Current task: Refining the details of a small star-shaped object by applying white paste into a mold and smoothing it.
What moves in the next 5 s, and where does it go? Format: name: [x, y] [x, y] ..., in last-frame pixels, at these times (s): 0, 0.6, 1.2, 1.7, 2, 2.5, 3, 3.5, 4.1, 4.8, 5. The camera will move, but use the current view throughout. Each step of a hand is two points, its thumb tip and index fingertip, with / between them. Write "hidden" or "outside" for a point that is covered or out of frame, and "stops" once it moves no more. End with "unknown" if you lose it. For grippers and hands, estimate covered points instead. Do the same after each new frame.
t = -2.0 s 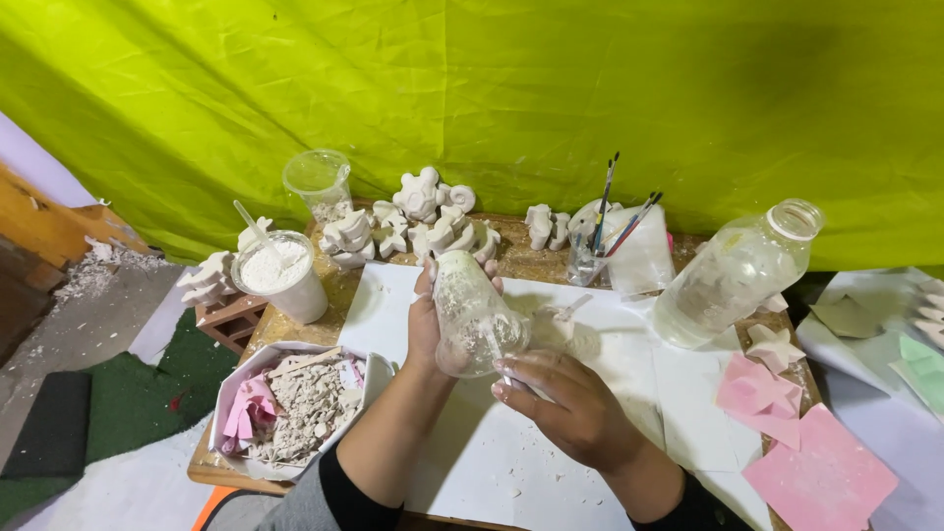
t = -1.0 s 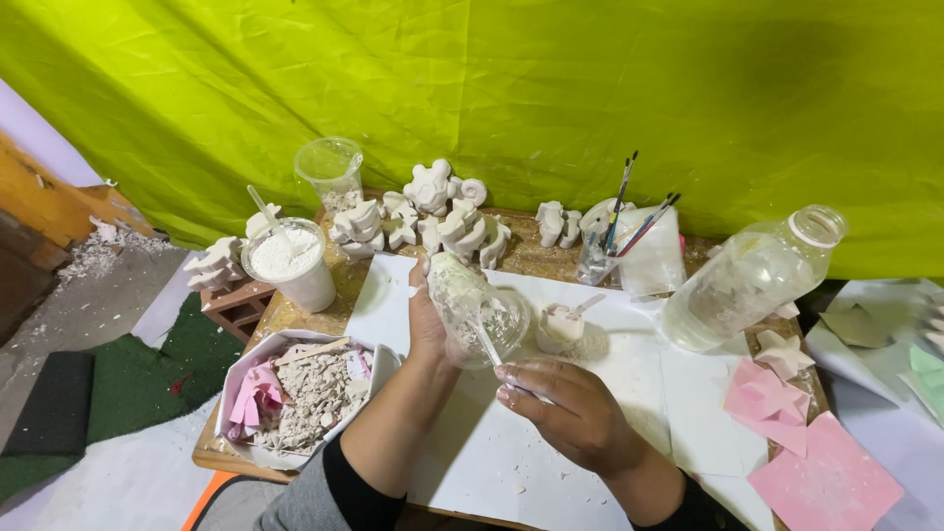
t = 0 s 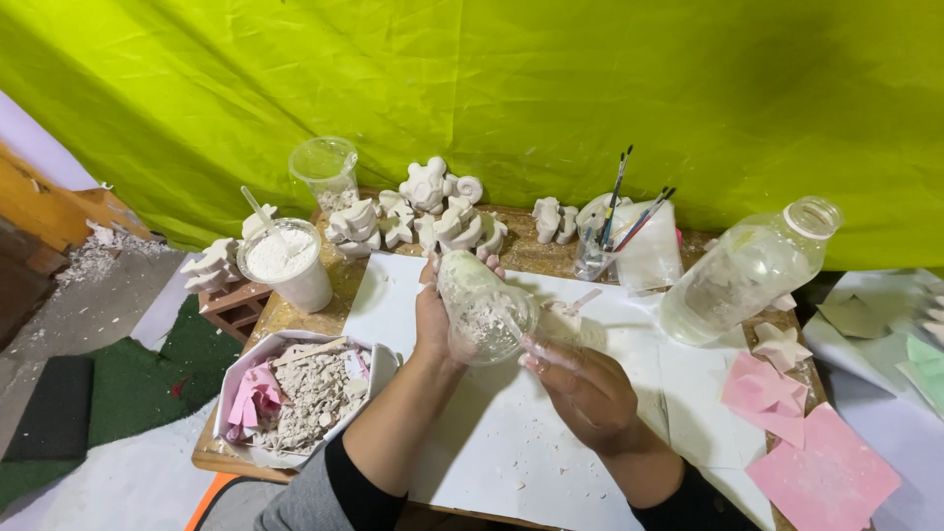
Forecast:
clear plastic cup with plaster residue: [481, 307] [489, 308] [494, 310] [501, 308] [506, 312] [513, 300] [522, 302] [490, 284] [480, 269] stops
clear plastic spoon: [518, 332] [522, 337] [525, 331] [530, 325] [530, 328] [538, 334] [569, 304] [594, 292] [584, 312] hidden hidden
left hand: [437, 254]/[473, 245] [446, 254]/[477, 239] [451, 257]/[480, 244] [453, 259]/[482, 245] [456, 261]/[485, 247] [453, 259]/[494, 259] [462, 273]/[485, 263] [441, 280]/[460, 263] [425, 269]/[455, 261] stops
right hand: [529, 373]/[529, 363] [535, 365]/[543, 354] [539, 360]/[540, 349] [540, 356]/[546, 351] [539, 355]/[541, 348] [536, 352]/[542, 342] [614, 293]/[616, 296] [675, 281]/[675, 281] [611, 317]/[613, 319] [588, 298]/[611, 266] [586, 295]/[584, 284]

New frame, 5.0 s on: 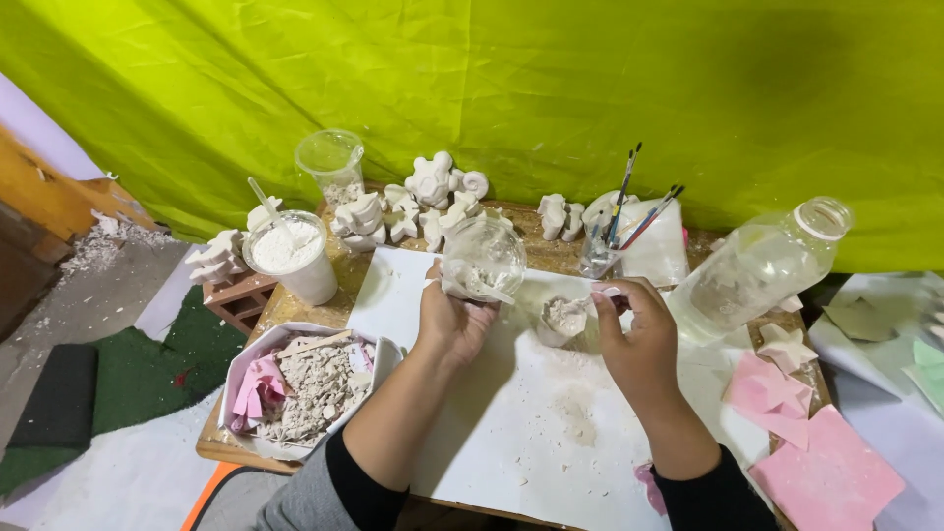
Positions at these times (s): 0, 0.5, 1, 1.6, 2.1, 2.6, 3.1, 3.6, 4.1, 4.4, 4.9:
clear plastic cup with plaster residue: [482, 261] [480, 260] [485, 263] [396, 227] [403, 230] [390, 234] stops
plastic cup of white powder: [293, 258] [293, 258] [293, 258] [293, 258] [293, 258] [293, 258] [293, 258] [284, 253] [431, 258] [500, 264] [546, 323]
clear plastic spoon: [268, 207] [268, 207] [268, 207] [268, 207] [268, 207] [268, 207] [268, 207] [262, 198] [424, 188] [509, 227] [580, 302]
left hand: [433, 260]/[462, 256] [434, 254]/[464, 254] [429, 256]/[463, 255] [358, 237]/[394, 235] [377, 258]/[414, 237] [398, 277]/[425, 259] [336, 270]/[243, 216] [320, 252]/[238, 214] [466, 277]/[387, 197] [532, 292]/[471, 211] [560, 357]/[530, 268]
right hand: [594, 295]/[593, 284] [582, 301]/[575, 297] [575, 301]/[575, 285] [577, 299]/[591, 264] [582, 308]/[589, 273] [585, 306]/[594, 271] [599, 301]/[611, 266] [585, 315]/[586, 279] [593, 305]/[581, 301] [591, 308]/[581, 300] [586, 337]/[602, 287]

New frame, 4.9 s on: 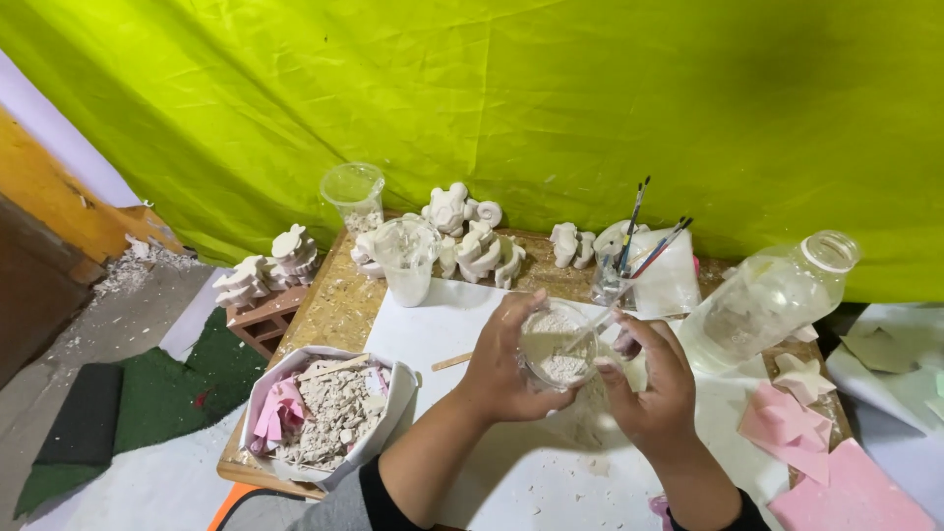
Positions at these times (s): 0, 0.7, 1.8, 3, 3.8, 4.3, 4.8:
plastic cup of white powder: [558, 348] [572, 358] [546, 331] [509, 302] [499, 279] [506, 288] [506, 288]
clear plastic spoon: [592, 329] [617, 348] [599, 327] [626, 325] [568, 277] stops
left hand: [572, 382]/[542, 294] [586, 394]/[559, 296] [571, 358]/[522, 278] [541, 319]/[481, 256] [533, 297]/[469, 241] [532, 341]/[526, 300] [567, 385]/[557, 323]
right hand: [597, 363]/[613, 314] [643, 344]/[643, 338] [659, 332]/[665, 328] [650, 348]/[661, 345] [609, 329]/[607, 320] [601, 332]/[591, 331] [603, 331]/[594, 328]

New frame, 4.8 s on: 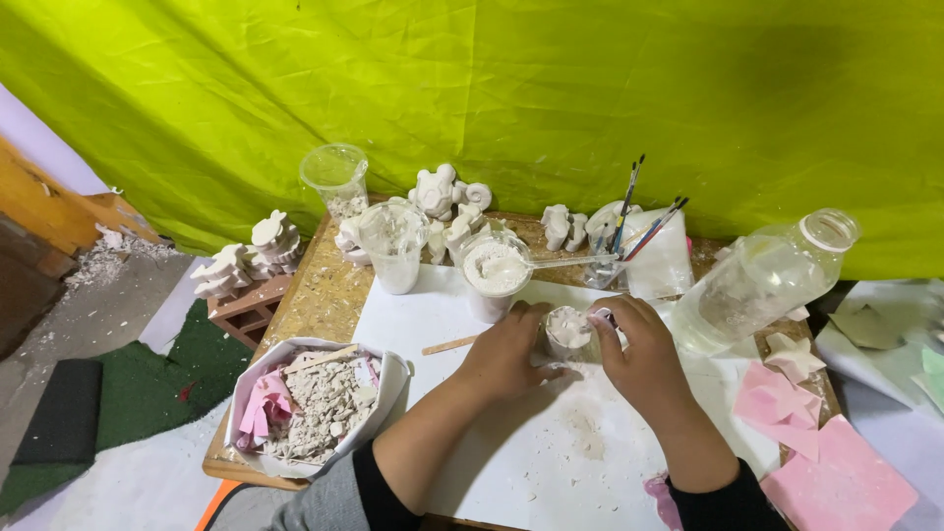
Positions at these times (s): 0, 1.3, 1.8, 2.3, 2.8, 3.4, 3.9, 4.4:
small pinkish stirring spoon: [592, 319] [577, 323] [581, 325] [576, 325] [584, 321] [573, 322] stops
left hand: [558, 370]/[547, 308] [563, 365]/[550, 332] stops

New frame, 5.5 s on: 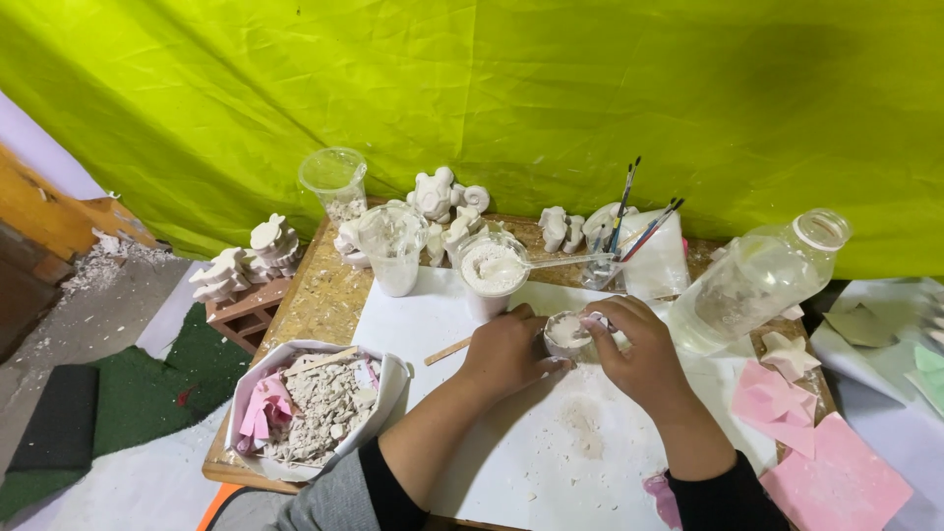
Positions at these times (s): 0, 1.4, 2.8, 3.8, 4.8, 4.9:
clear plastic spoon: [556, 263] [556, 263] [545, 261] [583, 287] [614, 294] [600, 276]
right hand: [587, 318]/[577, 315] [580, 324]/[573, 325] [584, 275]/[579, 268] [663, 270]/[660, 265] [671, 290]/[660, 285] [668, 290]/[663, 284]

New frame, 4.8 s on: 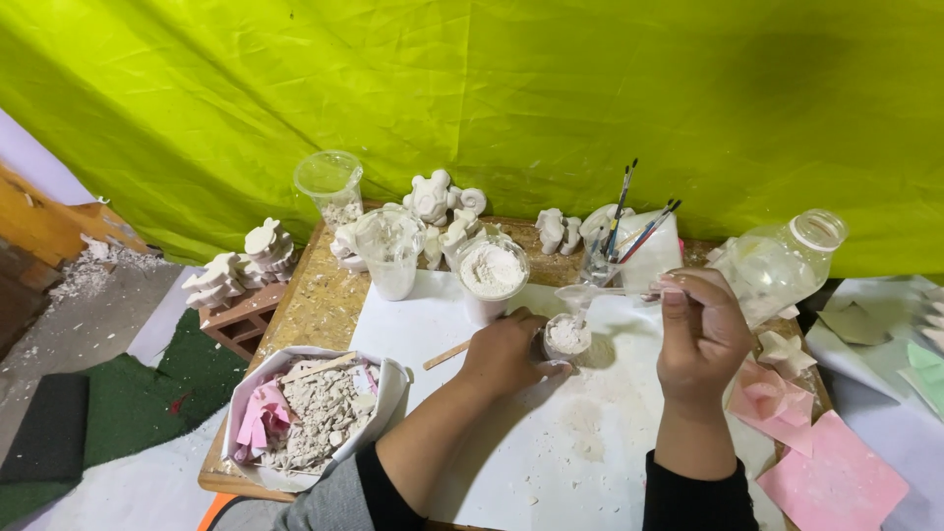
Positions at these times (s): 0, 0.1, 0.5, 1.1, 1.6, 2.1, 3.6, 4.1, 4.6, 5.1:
clear plastic spoon: [612, 294] [598, 276] [547, 268] [539, 291] stops
right hand: [668, 289]/[657, 284] [665, 289]/[660, 283] [596, 286]/[593, 255] [591, 304]/[586, 297] [588, 313]/[574, 309] [584, 313]/[566, 315] [594, 312]/[589, 300] [621, 286]/[594, 293] [594, 318]/[582, 302] [587, 318]/[573, 317]

